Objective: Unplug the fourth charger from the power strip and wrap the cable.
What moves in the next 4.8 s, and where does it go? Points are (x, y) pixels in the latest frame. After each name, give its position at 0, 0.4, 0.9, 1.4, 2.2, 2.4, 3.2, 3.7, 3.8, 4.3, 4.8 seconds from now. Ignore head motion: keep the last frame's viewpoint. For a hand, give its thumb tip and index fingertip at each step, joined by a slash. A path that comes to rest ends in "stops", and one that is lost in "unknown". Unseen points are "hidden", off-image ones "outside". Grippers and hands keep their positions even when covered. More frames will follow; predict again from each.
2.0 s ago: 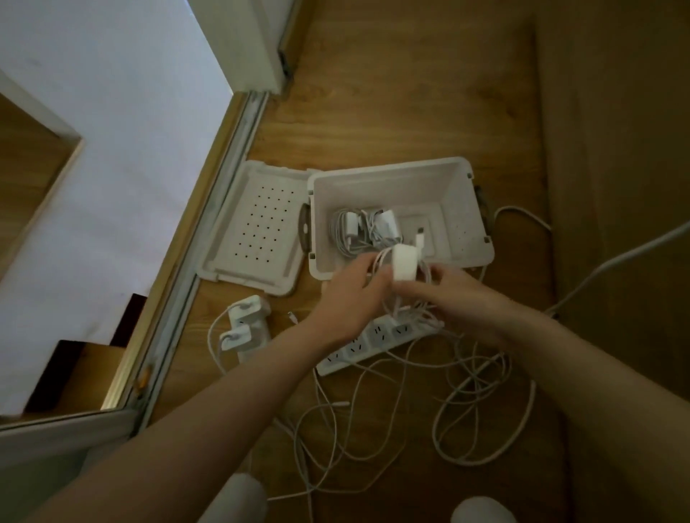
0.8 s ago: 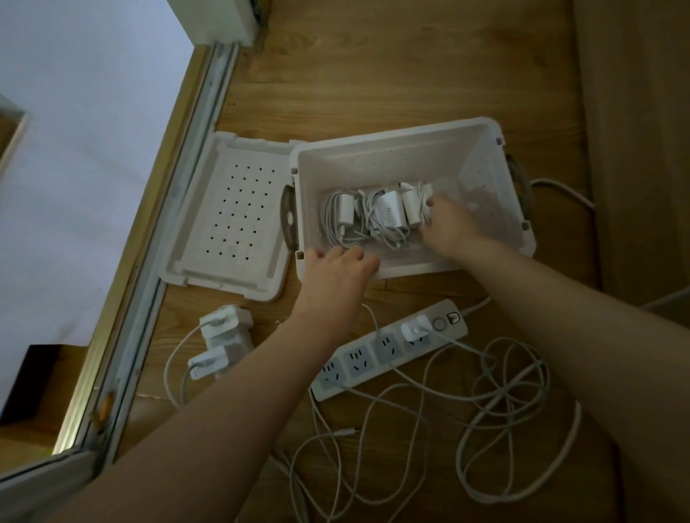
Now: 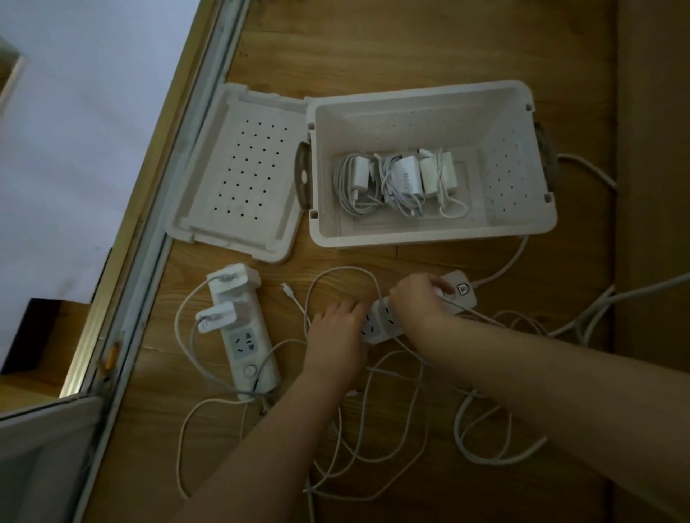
white charger with long cable: (433, 293) (429, 295) (422, 290) (467, 254) hidden hidden hidden hidden hidden hidden hidden
left hand: (372, 333)/(373, 292) (372, 336)/(371, 289) (375, 341)/(370, 292) (378, 315)/(380, 303) unknown
right hand: (427, 297)/(427, 291) (430, 300)/(428, 296) (444, 287)/(429, 273) (469, 274)/(463, 237) unknown

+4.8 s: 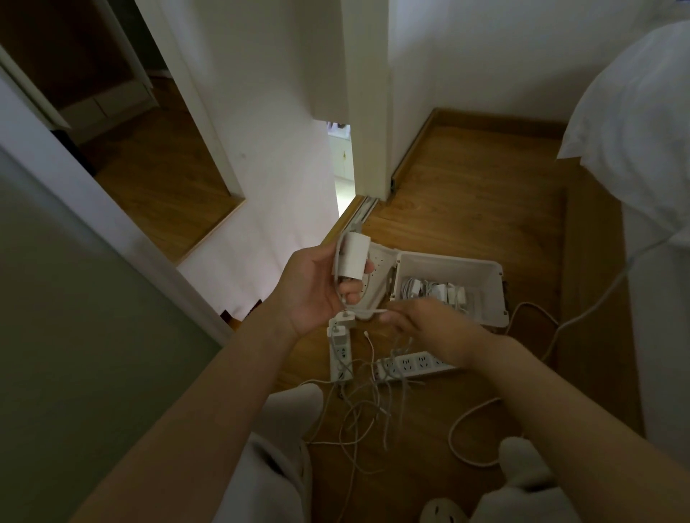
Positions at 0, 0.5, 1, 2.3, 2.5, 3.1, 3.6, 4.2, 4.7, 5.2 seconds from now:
white charger with long cable: (354, 256) (347, 319) (343, 265) (361, 308) (346, 290) (356, 272) (360, 246) (309, 241) (326, 239) (370, 248)
left hand: (348, 238)/(370, 247) (363, 296)/(354, 319) (355, 257)/(341, 262) (379, 277)/(380, 309) (373, 256)/(375, 291) (371, 272)/(360, 262) (384, 244)/(367, 241) (319, 248)/(301, 244) (334, 239)/(333, 242) (376, 247)/(375, 248)
right hand: (377, 312)/(389, 335) (384, 304)/(414, 313) (377, 279)/(375, 295) (382, 309)/(390, 310) (379, 304)/(382, 312) (392, 282)/(400, 294) (398, 303)/(374, 265) (460, 285)/(452, 270) (449, 309)/(431, 305) (389, 319)/(376, 270)

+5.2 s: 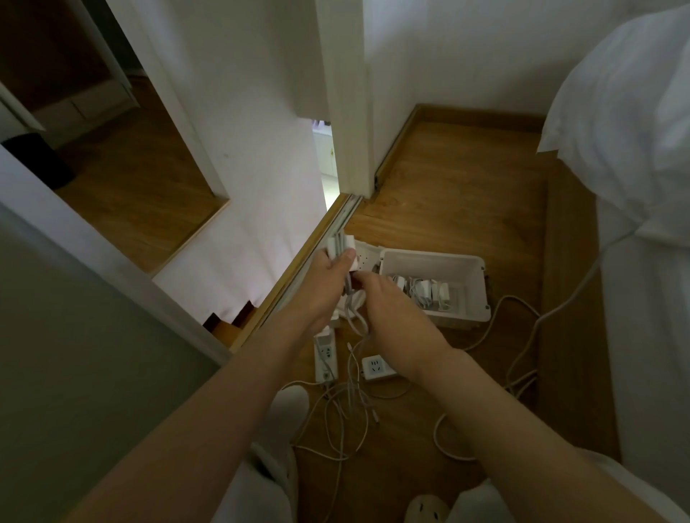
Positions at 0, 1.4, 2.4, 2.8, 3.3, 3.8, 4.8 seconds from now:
white charger with long cable: (342, 248) (340, 247) (340, 309) (350, 286) (348, 267) (340, 245) (292, 250)
left hand: (348, 247)/(348, 247) (341, 241)/(350, 244) (355, 311)/(355, 312) (358, 304)/(358, 270) (362, 285)/(351, 252) (367, 243)/(347, 241) (293, 234)/(300, 238)
right hand: (361, 319)/(347, 270) (351, 316)/(346, 256) (374, 293)/(388, 306) (381, 281)/(385, 301) (377, 283)/(377, 287) (370, 270)/(355, 292) (381, 362)/(381, 364)

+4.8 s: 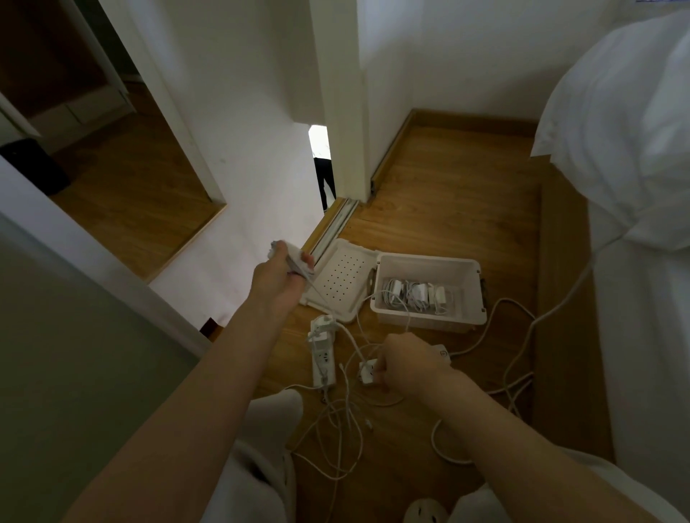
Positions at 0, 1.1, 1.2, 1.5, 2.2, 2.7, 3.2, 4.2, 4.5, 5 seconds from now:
white charger with long cable: (288, 256) (321, 246) (328, 245) (342, 256) (302, 250) (332, 322) (340, 301) (321, 252) (307, 254) (311, 245)
left hand: (288, 239)/(296, 243) (313, 233)/(335, 236) (320, 235)/(344, 235) (338, 242)/(369, 248) (296, 242)/(324, 248) (341, 300)/(349, 331) (349, 321)/(349, 299) (334, 243)/(336, 257) (319, 247)/(323, 262) (306, 231)/(323, 242)
right hand: (376, 366)/(377, 368) (352, 305)/(358, 313) (361, 297)/(366, 305) (350, 319)/(339, 312) (357, 311)/(358, 323) (375, 320)/(383, 329) (367, 302)/(376, 323) (351, 307)/(337, 303) (370, 292)/(354, 301) (350, 327)/(345, 320)

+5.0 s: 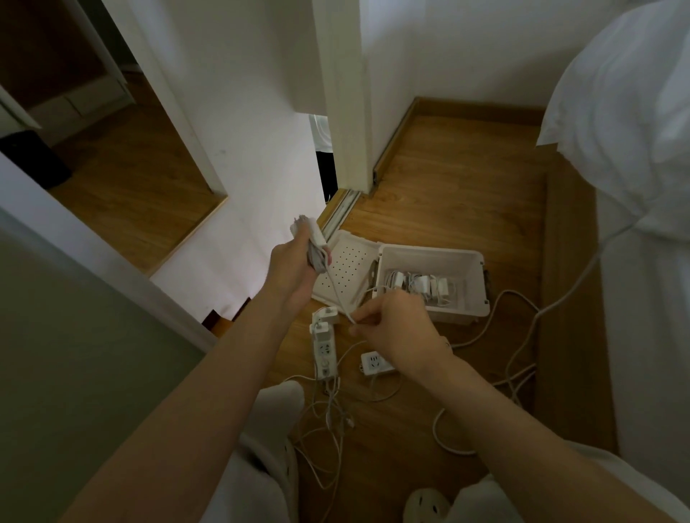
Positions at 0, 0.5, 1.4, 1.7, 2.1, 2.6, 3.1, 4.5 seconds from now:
white charger with long cable: (312, 236) (352, 238) (354, 285) (336, 291) (334, 281) (338, 315) (331, 257) (315, 229)
left hand: (307, 222)/(325, 233) (342, 231)/(360, 235) (355, 263)/(387, 274) (344, 273)/(364, 277) (332, 258)/(357, 269) (342, 306)/(347, 318) (342, 256)/(338, 255) (301, 217)/(330, 216)
right hand: (351, 320)/(347, 312) (351, 291)/(355, 286) (352, 310)/(382, 333) (348, 309)/(384, 331) (358, 282)/(369, 302) (363, 292)/(385, 312) (337, 296)/(334, 306) (309, 310)/(310, 340)

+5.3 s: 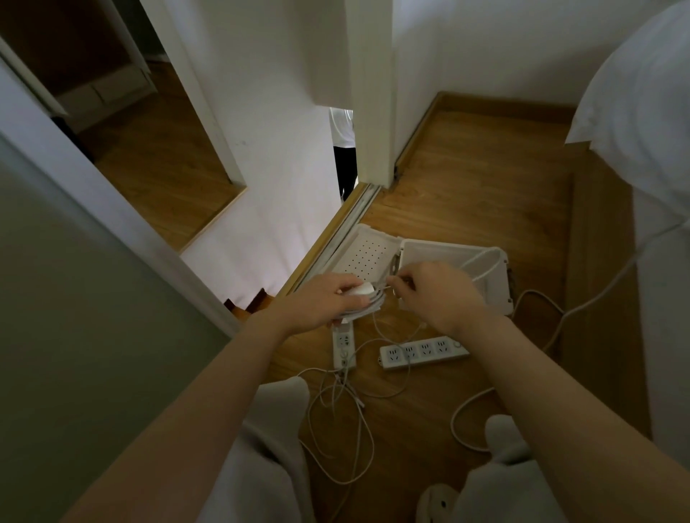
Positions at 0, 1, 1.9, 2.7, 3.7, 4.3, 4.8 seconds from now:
white charger with long cable: (361, 293) (334, 258) (346, 245) (367, 287) (349, 244) (344, 250) (364, 258)
left hand: (369, 297)/(375, 297) (344, 259)/(343, 252) (345, 226)/(376, 235) (380, 285)/(372, 295) (333, 222)/(362, 231) (341, 226)/(361, 249) (361, 231)/(386, 258)
right hand: (385, 270)/(397, 290) (376, 273)/(362, 293) (375, 305)/(390, 326) (406, 272)/(415, 288) (381, 299)/(370, 309) (404, 281)/(398, 276) (428, 264)/(415, 264)

